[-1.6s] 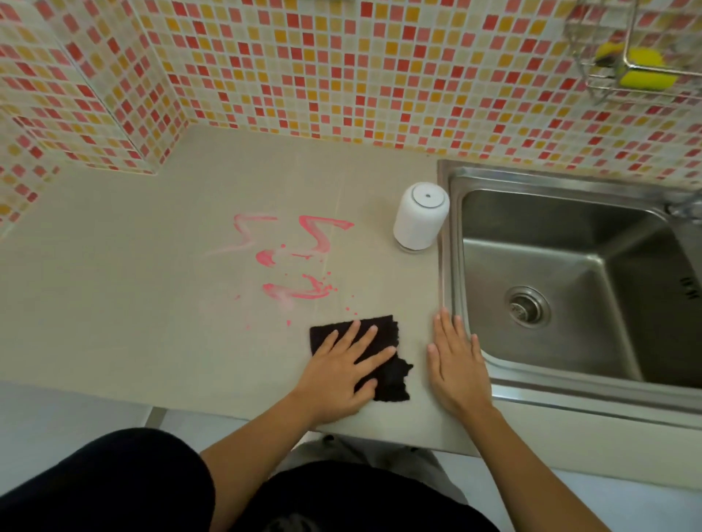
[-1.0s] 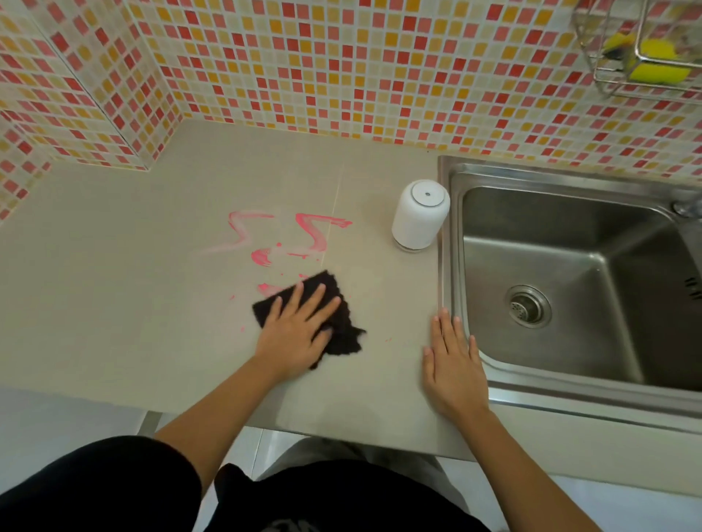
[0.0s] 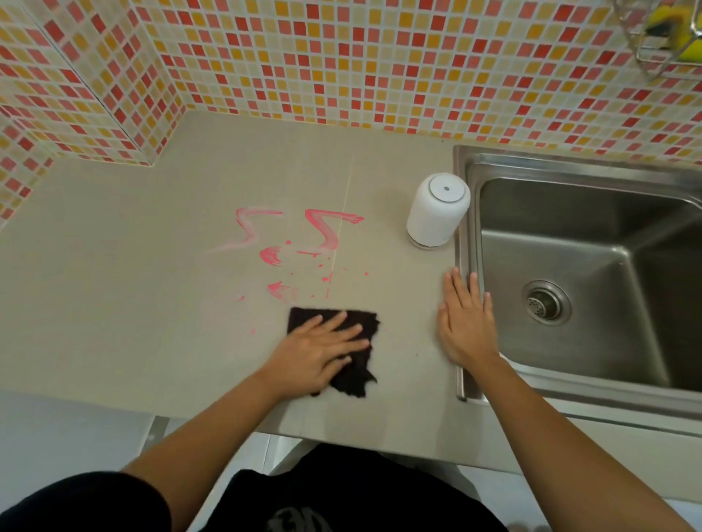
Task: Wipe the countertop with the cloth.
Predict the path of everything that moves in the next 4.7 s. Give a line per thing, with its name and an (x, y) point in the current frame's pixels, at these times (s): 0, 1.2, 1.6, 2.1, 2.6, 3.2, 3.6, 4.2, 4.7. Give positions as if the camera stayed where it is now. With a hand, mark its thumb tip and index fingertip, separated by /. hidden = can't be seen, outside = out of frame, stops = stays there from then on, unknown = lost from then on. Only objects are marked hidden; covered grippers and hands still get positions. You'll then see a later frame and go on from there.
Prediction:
dark cleaning cloth: (333, 350) (391, 378) (220, 290) (254, 321) (337, 251) (350, 250) (313, 219) (318, 227) (323, 248)
left hand: (349, 352)/(366, 336) (397, 395)/(415, 387) (248, 281)/(242, 257) (277, 327)/(274, 297) (356, 260)/(357, 241) (364, 258)/(370, 242) (337, 220)/(325, 201) (335, 226)/(327, 211) (339, 240)/(334, 226)
right hand: (445, 303)/(450, 271) (447, 300)/(448, 271) (437, 301)/(448, 272) (426, 286)/(459, 262) stops

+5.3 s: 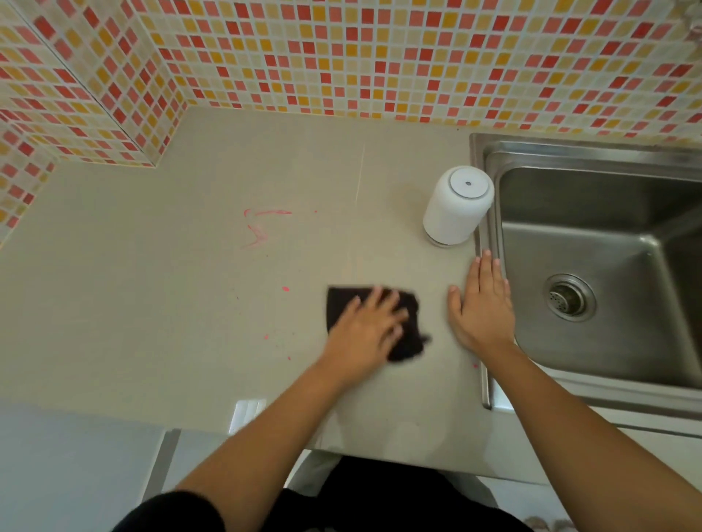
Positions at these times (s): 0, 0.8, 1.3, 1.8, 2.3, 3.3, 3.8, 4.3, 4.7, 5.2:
dark cleaning cloth: (375, 322) (200, 271) (221, 263) (218, 289) (313, 301) (262, 304) (328, 349) (431, 389) (441, 346) (449, 349)
left hand: (393, 325)/(398, 312) (220, 254)/(195, 241) (245, 249)/(220, 233) (236, 289)/(219, 266) (317, 291)/(315, 273) (279, 290)/(288, 267) (347, 348)/(352, 321) (437, 393)/(442, 370) (462, 354)/(463, 330) (471, 343)/(467, 317)
right hand: (456, 287)/(481, 257) (454, 287)/(481, 260) (454, 287)/(481, 259) (454, 286)/(480, 257) (455, 286)/(480, 258) (457, 286)/(478, 259) (480, 285)/(472, 261) (483, 288)/(470, 268) stops

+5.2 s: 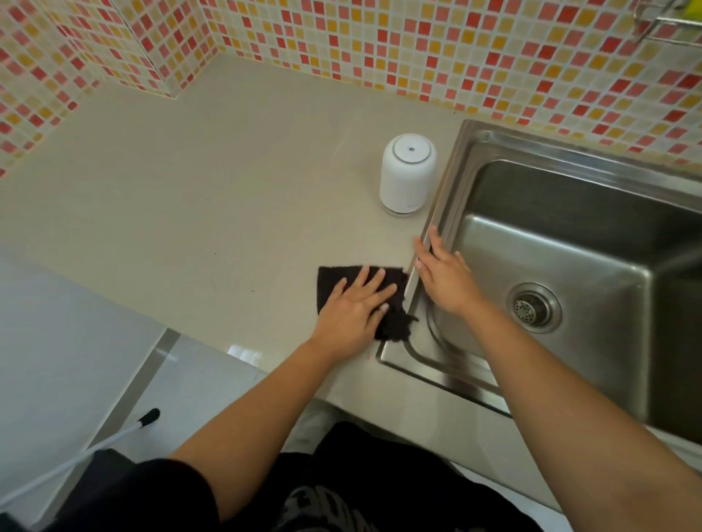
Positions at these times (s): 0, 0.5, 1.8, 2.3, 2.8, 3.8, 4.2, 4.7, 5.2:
dark cleaning cloth: (364, 303) (170, 258) (155, 269) (339, 344) (340, 334) (263, 249) (392, 208) (262, 180) (329, 283)
white cylindrical humidifier: (407, 174) (407, 174) (407, 174) (407, 174) (407, 174) (443, 168) (474, 157) (450, 156) (420, 143)
left hand: (384, 302)/(392, 281) (192, 243)/(183, 228) (167, 264)/(167, 247) (343, 362)/(360, 345) (350, 351)/(368, 337) (279, 248)/(286, 238) (406, 207)/(415, 195) (286, 176)/(287, 164) (334, 298)/(353, 289)
right hand: (419, 260)/(416, 236) (417, 261)/(422, 235) (416, 262)/(423, 235) (417, 259)/(422, 235) (408, 248)/(431, 222) (404, 191)/(454, 168) (430, 177)/(477, 160) (416, 179)/(467, 149) (393, 170)/(437, 140)

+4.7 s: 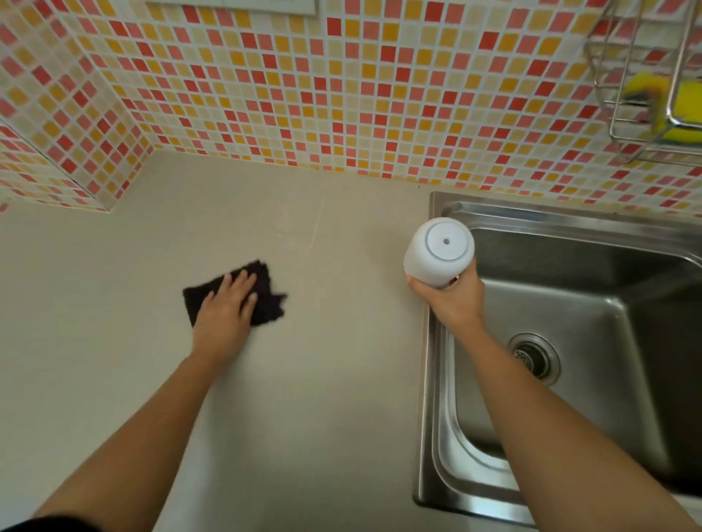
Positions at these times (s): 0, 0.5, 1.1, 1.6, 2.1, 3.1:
dark cleaning cloth: (234, 298) (337, 411) (141, 294) (325, 373) (484, 373) outside
white cylindrical humidifier: (440, 252) (404, 240) (406, 240) (406, 240) (406, 240) hidden
left hand: (262, 289)/(258, 271) (349, 432)/(365, 411) (159, 281)/(150, 266) (351, 388)/(353, 363) (480, 328)/(487, 334) outside
right hand: (408, 278)/(452, 239) (380, 269)/(418, 230) (408, 317)/(435, 285) (430, 391)/(439, 359) (545, 390)/(531, 378) outside

